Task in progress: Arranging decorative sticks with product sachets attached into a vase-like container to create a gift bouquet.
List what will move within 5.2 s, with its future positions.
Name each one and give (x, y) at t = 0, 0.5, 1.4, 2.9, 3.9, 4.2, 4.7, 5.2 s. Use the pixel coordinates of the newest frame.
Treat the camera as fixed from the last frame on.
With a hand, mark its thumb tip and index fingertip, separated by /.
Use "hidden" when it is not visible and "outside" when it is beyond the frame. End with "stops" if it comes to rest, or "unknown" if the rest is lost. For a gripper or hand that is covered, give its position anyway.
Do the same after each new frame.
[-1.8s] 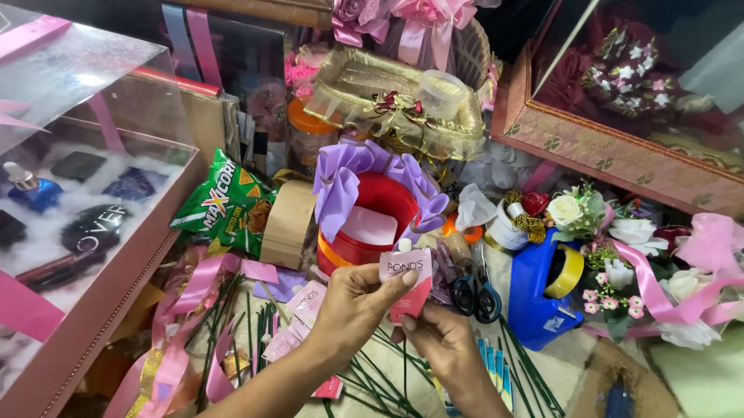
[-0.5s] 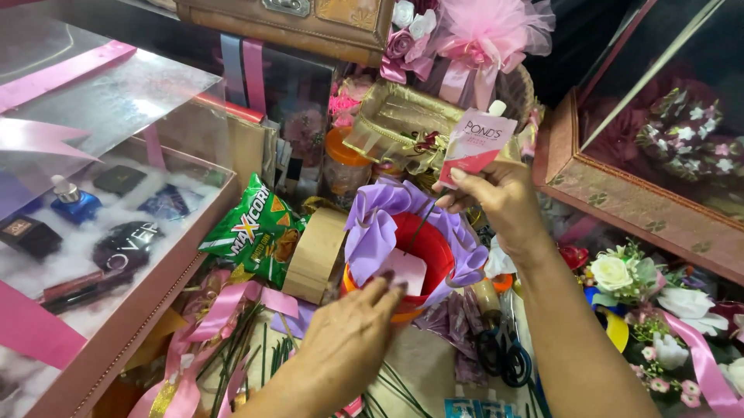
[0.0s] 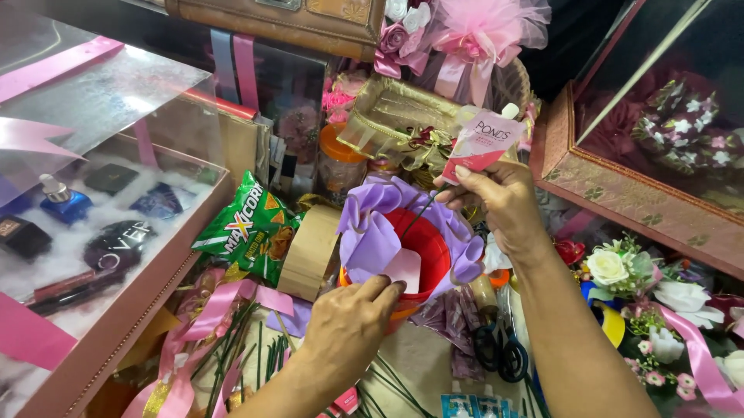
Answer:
pink Pond's sachet on a green stick: (481, 146) (468, 146) (446, 144) (441, 144) (438, 140) stops
left hand: (396, 302)/(398, 289) (386, 308)/(388, 299) (387, 354)/(390, 322) (391, 350)/(412, 302) (384, 349)/(409, 304) (387, 350)/(401, 307) (383, 353)/(409, 300) (389, 348)/(408, 302)
right hand: (456, 170)/(445, 177) (444, 173)/(433, 176) (428, 168)/(419, 170) (426, 168)/(417, 170) (422, 165)/(413, 170) (416, 172)/(409, 175) (415, 174)/(412, 174) (419, 171)/(417, 174)

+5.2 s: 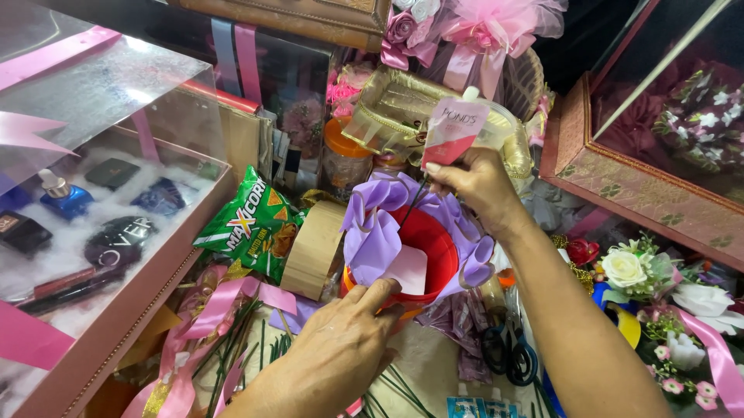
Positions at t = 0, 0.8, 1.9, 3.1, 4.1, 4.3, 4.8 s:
pink Pond's sachet on a green stick: (452, 132) (379, 300) (397, 376) (392, 373) (384, 364) stops
left hand: (395, 352)/(415, 305) (427, 346)/(427, 281) (431, 392)/(435, 416) (425, 394)/(428, 416) (417, 379)/(424, 381) (417, 377)/(425, 383) (412, 375)/(415, 392)
right hand: (428, 168)/(426, 171) (432, 325)/(424, 307) (551, 414)/(538, 405) (615, 398)/outside outside outside (441, 402)/(422, 394)

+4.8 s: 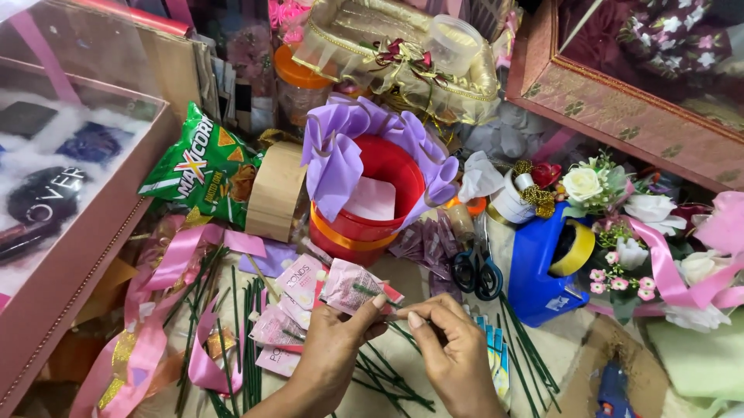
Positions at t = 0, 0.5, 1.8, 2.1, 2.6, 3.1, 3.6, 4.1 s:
pink Pond's sachet on a green stick: (357, 289) (358, 290) (358, 291) (365, 294) (383, 302) (384, 302) (374, 288) (369, 286)
left hand: (384, 296)/(388, 311) (404, 307)/(402, 307) (398, 310)/(398, 309) (401, 316)/(401, 304) (411, 339)/(409, 314) (413, 340)/(405, 327) (411, 322)/(401, 329) (405, 313)/(394, 320)
right hand: (411, 315)/(394, 311) (408, 311)/(391, 311) (413, 313)/(409, 287) (408, 312)/(407, 315) (416, 320)/(418, 333) (400, 333)/(392, 346) (407, 325)/(383, 336) (408, 324)/(401, 357)

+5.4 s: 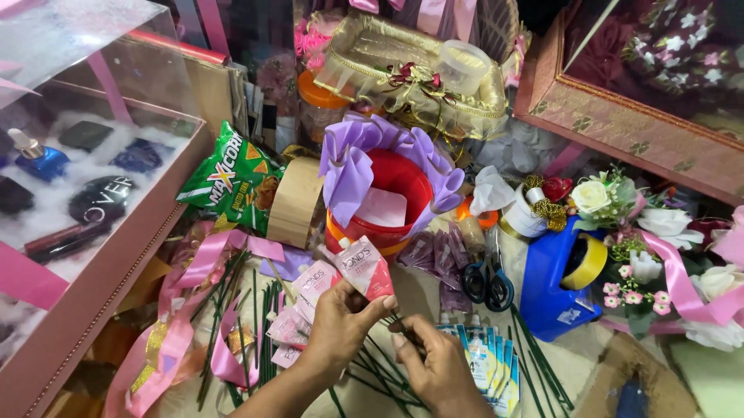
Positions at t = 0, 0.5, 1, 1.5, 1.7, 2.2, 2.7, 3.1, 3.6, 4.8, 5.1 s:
pink Pond's sachet on a green stick: (365, 268) (382, 268) (387, 268) (388, 269) (387, 271) (453, 197) (478, 30) (435, 58) (417, 60) (423, 69) (422, 75)
left hand: (394, 300)/(385, 291) (401, 313)/(396, 300) (402, 317)/(399, 304) (404, 311)/(400, 305) (408, 309)/(403, 316) (427, 246)/(412, 255) (425, 125)/(412, 74) (352, 119)/(361, 106) (372, 134)/(375, 118) (402, 193)/(402, 151) (404, 173)/(400, 158)
right hand: (397, 338)/(395, 339) (405, 324)/(393, 338) (407, 324)/(397, 340) (405, 324)/(391, 346) (406, 327)/(393, 348) (452, 226)/(428, 200) (459, 82)/(451, 71) (420, 81)/(417, 83) (410, 86)/(410, 89) (404, 86)/(402, 88) (404, 86)/(403, 89)

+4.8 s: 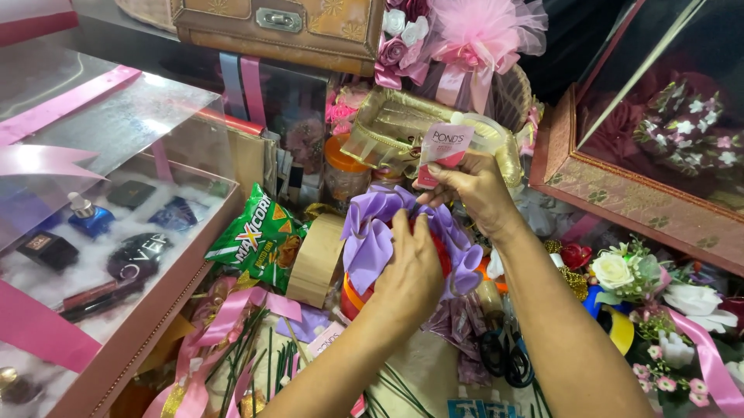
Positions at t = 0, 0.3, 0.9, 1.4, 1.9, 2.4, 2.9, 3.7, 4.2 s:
pink Pond's sachet on a green stick: (443, 153) (442, 154) (433, 165) (424, 181) (423, 178) (425, 181) (427, 181) (429, 199) (433, 209)
left hand: (420, 262)/(421, 220) (422, 238)/(417, 222) (421, 266)/(418, 245) (425, 280)/(414, 265) (437, 262)/(408, 244) (435, 258)/(408, 243) (431, 256)/(407, 240) (434, 265)/(412, 249) (406, 241)/(403, 226)
right hand: (425, 166)/(423, 166) (425, 166)/(423, 167) (418, 176)/(416, 177) (412, 196)/(410, 190) (413, 182)/(408, 167) (413, 185)/(410, 167) (428, 172)/(422, 171) (459, 196)/(446, 167) (476, 235)/(464, 225)

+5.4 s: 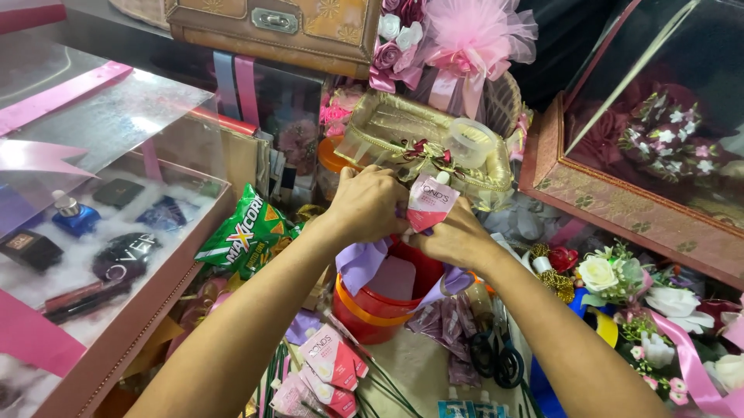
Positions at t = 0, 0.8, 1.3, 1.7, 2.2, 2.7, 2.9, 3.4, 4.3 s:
pink Pond's sachet on a green stick: (430, 203) (422, 199) (430, 192) (431, 195) (433, 186) (454, 157) (446, 159) stops
left hand: (406, 227)/(400, 216) (410, 330)/(388, 306) (384, 307)/(384, 315) (377, 309)/(379, 319) (378, 307)/(379, 323) (378, 307)/(377, 325) (382, 304)/(375, 325) (381, 307)/(381, 323) (382, 306)/(383, 317)
right hand: (406, 242)/(403, 220) (399, 233)/(419, 245) (403, 230)/(444, 239) (402, 233)/(439, 257) (402, 228)/(421, 244) (416, 208)/(411, 205) (413, 207)/(412, 217) stops

